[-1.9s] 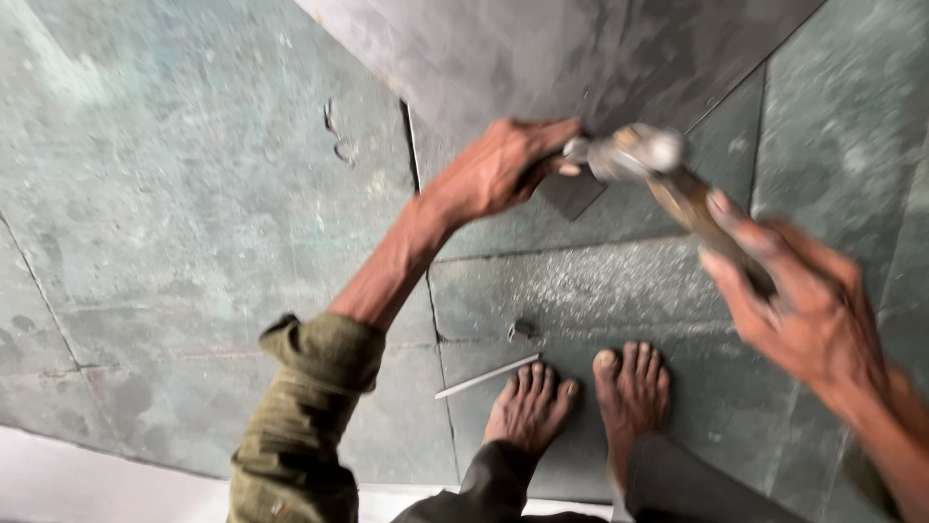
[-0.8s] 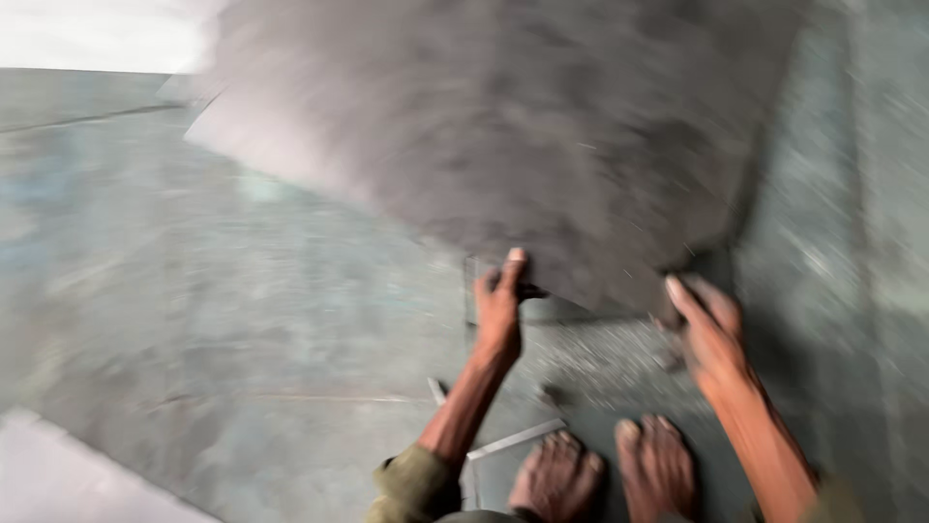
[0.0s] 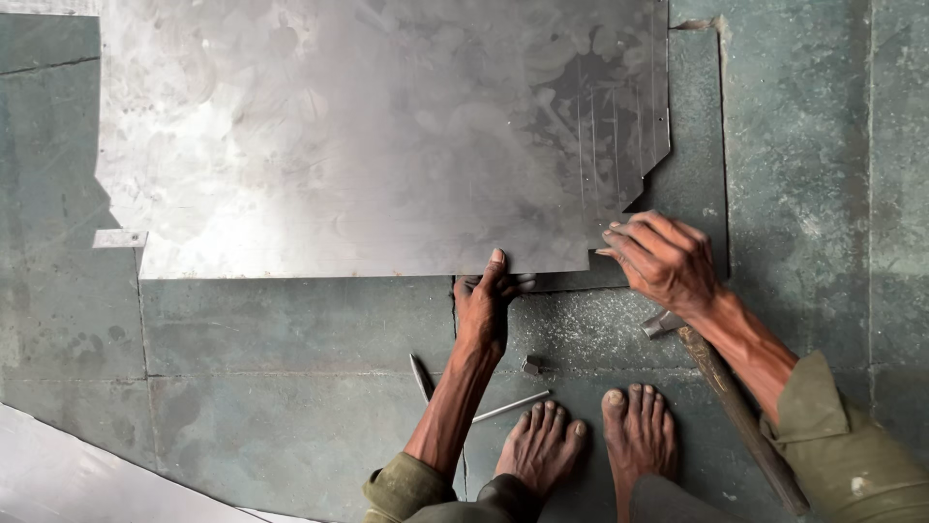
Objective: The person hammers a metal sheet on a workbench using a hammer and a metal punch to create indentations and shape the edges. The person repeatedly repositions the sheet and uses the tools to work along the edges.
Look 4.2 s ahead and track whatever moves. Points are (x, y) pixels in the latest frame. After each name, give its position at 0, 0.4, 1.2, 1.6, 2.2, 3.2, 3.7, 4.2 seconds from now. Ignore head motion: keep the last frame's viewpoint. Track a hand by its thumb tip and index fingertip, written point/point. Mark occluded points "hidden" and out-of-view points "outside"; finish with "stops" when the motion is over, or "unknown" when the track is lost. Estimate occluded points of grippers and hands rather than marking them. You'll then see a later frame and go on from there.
large notched metal sheet: (385, 123) (366, 117) (366, 128) (366, 128) (366, 128) (385, 161) (387, 161) (396, 154)
ball-peen hammer with wooden handle: (718, 385) (718, 385) (718, 385) (718, 385) (676, 352) (757, 270) (754, 338) (737, 337)
left hand: (499, 250)/(507, 271) (513, 263)/(527, 284) (600, 208)/(603, 197) (538, 224)/(544, 198) (540, 149)/(532, 100) (530, 154)/(526, 102) (581, 226)/(582, 212) (586, 238)/(604, 214)
right hand: (614, 245)/(613, 232) (606, 238)/(614, 229) (558, 162)/(557, 157) (681, 316)/(700, 286) (714, 380)/(667, 355) (792, 279)/(728, 259) (761, 361)/(722, 318) (634, 226)/(627, 211)

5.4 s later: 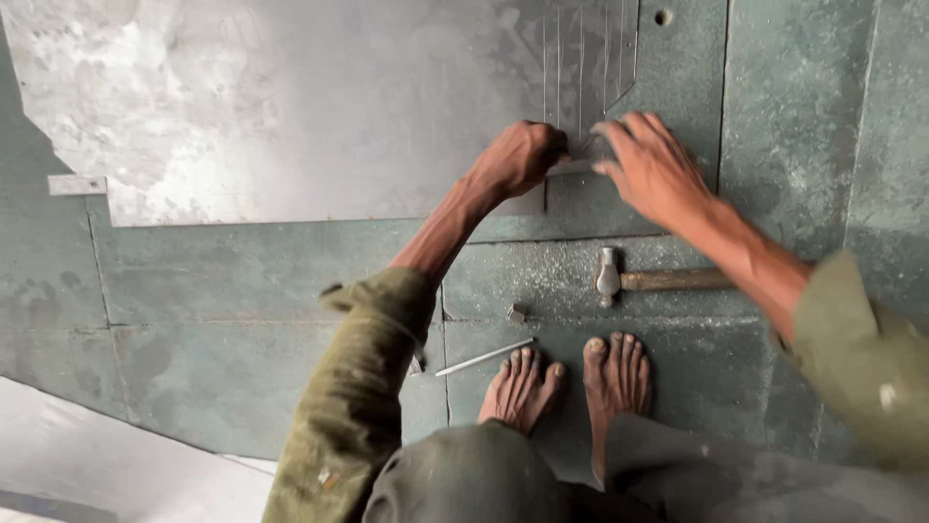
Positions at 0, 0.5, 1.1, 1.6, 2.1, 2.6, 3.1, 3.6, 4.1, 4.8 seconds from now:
large notched metal sheet: (319, 87) (304, 97) (309, 104) (308, 100) (292, 79) (311, 103) stops
ball-peen hammer with wooden handle: (694, 279) (669, 276) (661, 197) (662, 160) (694, 217) (695, 177) (646, 146) (682, 141) (688, 156) (612, 191)
left hand: (556, 142)/(556, 146) (501, 112)/(493, 62) (496, 103)/(495, 45) (509, 98)/(503, 46) (534, 73)/(537, 48) (524, 129)/(510, 90) (524, 131)/(503, 92) (527, 132)/(498, 94) (519, 119)/(492, 98) (477, 95)/(474, 82)
right hand: (603, 167)/(606, 129) (687, 262)/(624, 275) (653, 198)/(594, 195) (665, 164)/(615, 183) (694, 240)/(682, 192) (694, 215)/(687, 162) (666, 181)/(632, 146) (673, 175)/(663, 123) (693, 185)/(700, 130) (623, 199)/(600, 159)

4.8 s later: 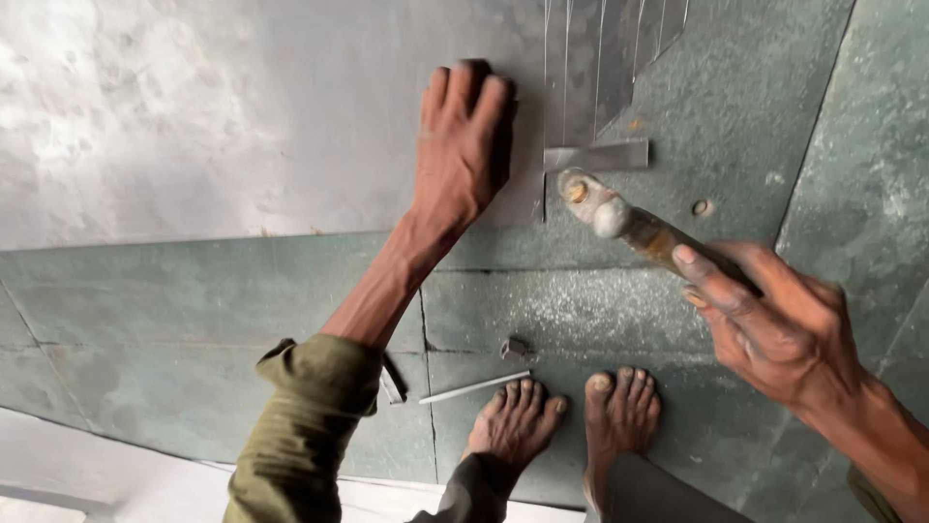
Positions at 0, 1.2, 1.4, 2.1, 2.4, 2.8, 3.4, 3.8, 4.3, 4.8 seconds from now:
ball-peen hammer with wooden handle: (675, 254) (746, 219) (734, 234) (700, 211) (693, 201) (691, 191) (675, 202) (671, 209) (659, 195) (690, 197)
left hand: (507, 107)/(503, 88) (531, 149)/(540, 94) (566, 199)/(591, 139) (536, 201)/(610, 69) (528, 208)/(616, 71) (518, 211)/(605, 70) (522, 205)/(602, 55) (529, 208)/(584, 47) (529, 203)/(581, 46) (518, 196)/(597, 57)
right hand: (692, 276)/(673, 237) (742, 254)/(749, 205) (741, 265)/(752, 236) (717, 247)/(721, 211) (716, 245)/(702, 208) (711, 238)/(703, 201) (685, 237)/(675, 204) (686, 243)/(668, 212) (675, 233)/(644, 201) (700, 232)/(691, 199)

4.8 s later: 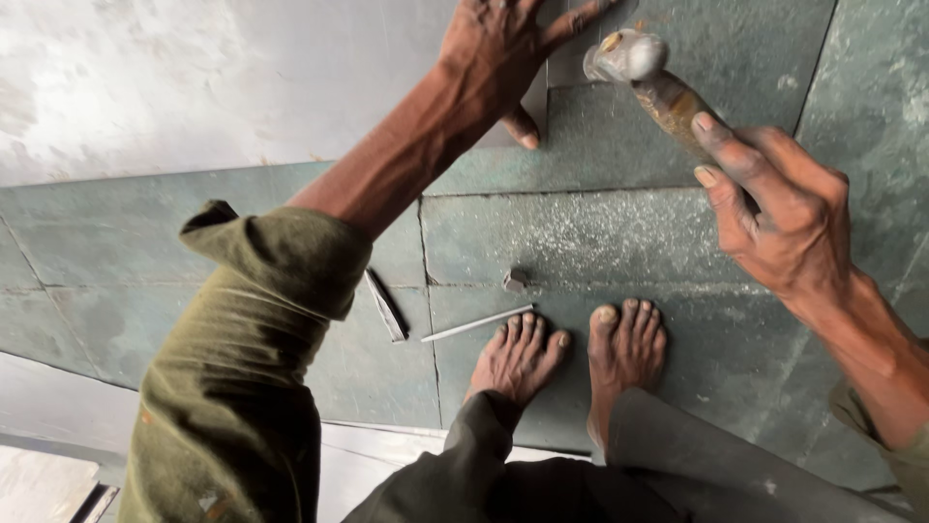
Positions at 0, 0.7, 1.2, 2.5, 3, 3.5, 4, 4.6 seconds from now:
large notched metal sheet: (283, 65) (283, 65) (283, 65) (283, 65) (283, 65) (283, 65) (283, 65) outside
ball-peen hammer with wooden handle: (690, 123) (703, 142) (738, 140) (702, 134) (682, 132) (651, 146) (768, 273) (748, 248)
left hand: (518, 150)/outside (523, 151)/(606, 0) (522, 158)/(602, 2) (524, 179)/(560, 3) (527, 175)/(561, 1) (533, 174)/(569, 12) (535, 234)/(539, 207) (395, 221)/(405, 234)
right hand: (700, 163)/(690, 122) (718, 176)/(709, 140) (741, 185)/(755, 145) (719, 178)/(707, 127) (710, 165)/(682, 139) (673, 175)/(640, 144) (644, 94)/(653, 36) (724, 275)/(770, 239)

